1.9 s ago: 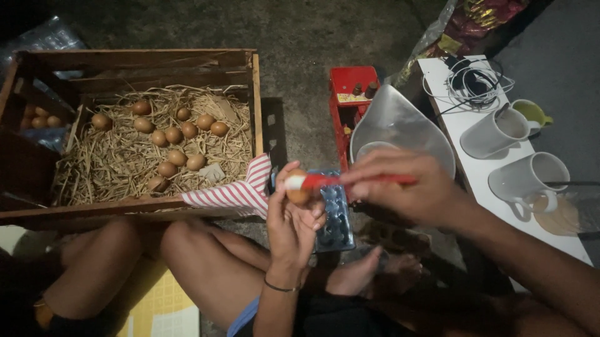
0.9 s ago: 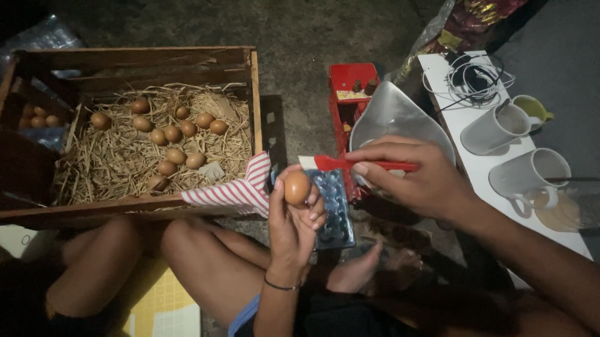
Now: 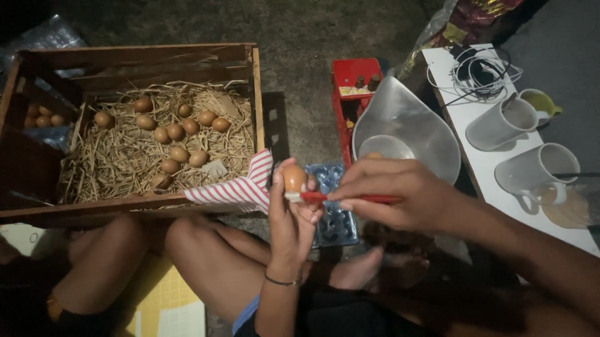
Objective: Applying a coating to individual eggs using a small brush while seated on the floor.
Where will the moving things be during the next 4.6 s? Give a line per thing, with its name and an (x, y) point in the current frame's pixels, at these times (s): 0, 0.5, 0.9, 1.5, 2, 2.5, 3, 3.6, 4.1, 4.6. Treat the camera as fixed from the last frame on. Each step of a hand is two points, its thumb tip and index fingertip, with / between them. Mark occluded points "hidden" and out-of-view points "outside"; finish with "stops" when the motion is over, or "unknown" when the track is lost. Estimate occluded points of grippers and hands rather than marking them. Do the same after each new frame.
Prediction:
red brush with white bristles: (342, 197) (347, 169) (344, 190) (341, 200) (346, 192) (358, 163) (344, 201) (343, 203) (353, 179) (358, 167)
left hand: (273, 172)/(289, 158) (275, 174)/(296, 162) (275, 175)/(297, 163) (276, 174)/(290, 161) (276, 176)/(299, 161) (277, 178)/(302, 164) (274, 175)/(298, 161) (276, 176)/(300, 169) (271, 177)/(293, 166) (271, 177)/(299, 170)
right hand: (346, 208)/(332, 200) (352, 181)/(342, 172) (348, 197)/(336, 191) (345, 209)/(331, 203) (350, 206)/(338, 191) (361, 173)/(349, 158) (348, 213)/(338, 204) (349, 211)/(334, 206) (354, 189)/(347, 181) (359, 175)/(351, 167)

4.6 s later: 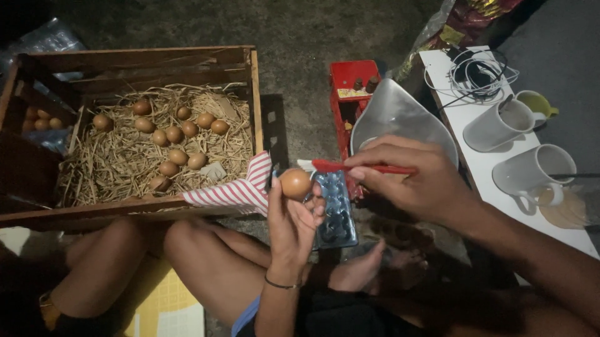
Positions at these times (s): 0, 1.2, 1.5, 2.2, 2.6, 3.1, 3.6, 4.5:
red brush with white bristles: (356, 168) (348, 185) (351, 183) (355, 167) (347, 188) (379, 148) (380, 155) (376, 165)
brown egg: (295, 183) (300, 187) (305, 189) (298, 191) (295, 190) (280, 188) (294, 212) hidden
left hand: (270, 178)/(297, 170) (267, 179)/(307, 172) (269, 181)/(308, 172) (277, 178)/(311, 176) (265, 179)/(305, 177) (268, 185)/(288, 175) (302, 220)/(290, 204) (307, 229)/(299, 212)
right hand: (357, 176)/(349, 167) (355, 191)/(346, 181) (355, 194)/(346, 186) (362, 178)/(351, 168) (354, 198)/(339, 189) (380, 157)/(373, 144) (379, 162)/(375, 151) (376, 171)/(374, 162)

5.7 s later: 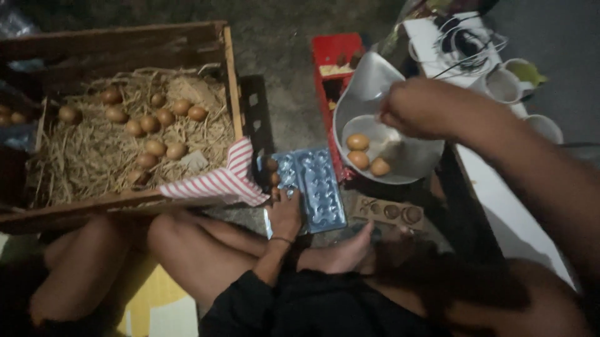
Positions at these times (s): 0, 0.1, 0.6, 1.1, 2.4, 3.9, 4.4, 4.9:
red brush with white bristles: (392, 131) (394, 130) (437, 133) (435, 147) (438, 158) hidden (374, 126) (326, 155)
brown egg: (380, 167) (380, 167) (380, 167) (378, 172) (378, 169) (387, 155) (345, 134) (301, 156)
left hand: (293, 210)/(296, 194) (293, 208)/(297, 194) (291, 210)/(296, 193) (299, 215)/(289, 199) (228, 198)/(231, 196) (311, 208)/(314, 198) (329, 158)/(332, 137) (297, 158)/(302, 141)
right hand: (387, 122)/(400, 125) (389, 122)/(402, 126) (388, 160)/(389, 149) (384, 174)/(392, 162) (380, 172)/(396, 172) (379, 157)/(394, 149) (351, 147)/(361, 133) (317, 178)/(317, 150)

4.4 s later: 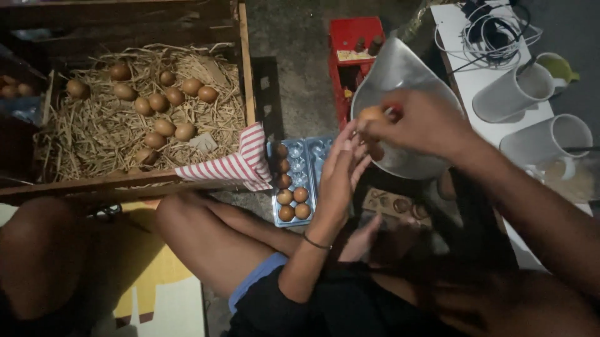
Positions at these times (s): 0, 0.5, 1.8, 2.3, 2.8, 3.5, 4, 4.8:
red brush with white bristles: (395, 112) (343, 141) (347, 128) (342, 160) (363, 131) (359, 131) (360, 137) (358, 139)
brown egg: (373, 117) (326, 144) (294, 156) (290, 152) (304, 156) (299, 156) stops
left hand: (346, 144)/(350, 122) (312, 143)/(318, 126) (265, 145)/(293, 132) (265, 142)/(292, 132) (275, 145)/(304, 133) (273, 150)/(295, 132) (279, 151)/(291, 131) (277, 153)/(298, 134)
right hand: (370, 134)/(380, 119) (334, 164)/(333, 135) (342, 137)/(332, 125) (339, 170)/(324, 162) (356, 141)/(342, 127) (355, 141)/(342, 130) (357, 141)/(341, 135) (351, 147)/(345, 143)

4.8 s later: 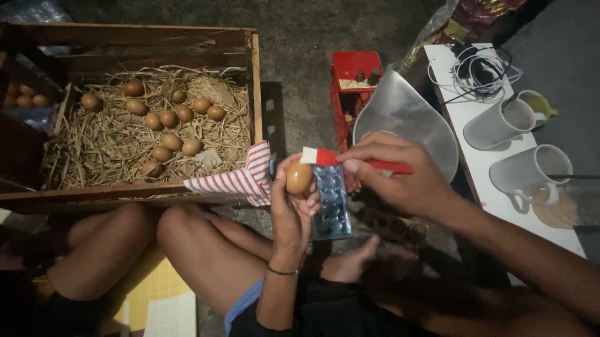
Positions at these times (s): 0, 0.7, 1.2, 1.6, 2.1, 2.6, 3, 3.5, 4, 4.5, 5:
red brush with white bristles: (356, 162) (358, 161) (348, 188) (358, 154) (347, 178) (342, 192) (345, 174) (354, 163) (336, 200) (344, 185) (331, 203)
brown egg: (298, 178) (299, 176) (299, 170) (295, 171) (295, 171) (295, 172) (293, 173) (298, 171) (289, 171) stops
left hand: (277, 171)/(298, 154) (279, 170)/(295, 157) (276, 166)/(290, 149) (273, 168)/(289, 149) (274, 170)/(292, 159) (271, 165)/(291, 152) (273, 166)/(296, 156) (279, 166)/(300, 158) (264, 170)/(286, 152) (265, 167)/(299, 156) (261, 162)/(295, 159)
right hand: (350, 169)/(344, 165) (351, 169)/(342, 162) (344, 197)/(332, 190) (352, 159)/(343, 144) (345, 186)/(333, 174) (340, 203)/(326, 188) (344, 189)/(332, 174) (351, 174)/(341, 160) (343, 215)/(329, 209) (347, 196)/(329, 180) (338, 211)/(322, 204)

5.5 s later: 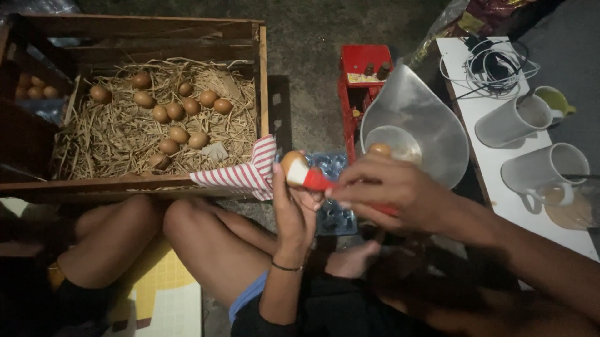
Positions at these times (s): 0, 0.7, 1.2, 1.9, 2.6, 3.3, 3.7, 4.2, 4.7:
red brush with white bristles: (341, 191) (354, 174) (359, 180) (361, 180) (371, 164) (359, 181) (372, 161) (374, 162) (360, 195)
left hand: (268, 161)/(304, 155) (275, 162)/(309, 157) (277, 160)/(308, 153) (281, 161)/(299, 149) (284, 162)/(302, 153) (280, 163)/(296, 151) (283, 161)/(301, 151) (281, 155)/(310, 152) (269, 160)/(295, 149)
right hand: (348, 203)/(333, 198) (354, 188)/(344, 180) (364, 190)/(348, 177) (364, 188)/(351, 176) (368, 168)/(362, 158) (359, 193)/(346, 182) (371, 168)/(358, 158) (374, 164)/(366, 157) (365, 207)/(347, 196)

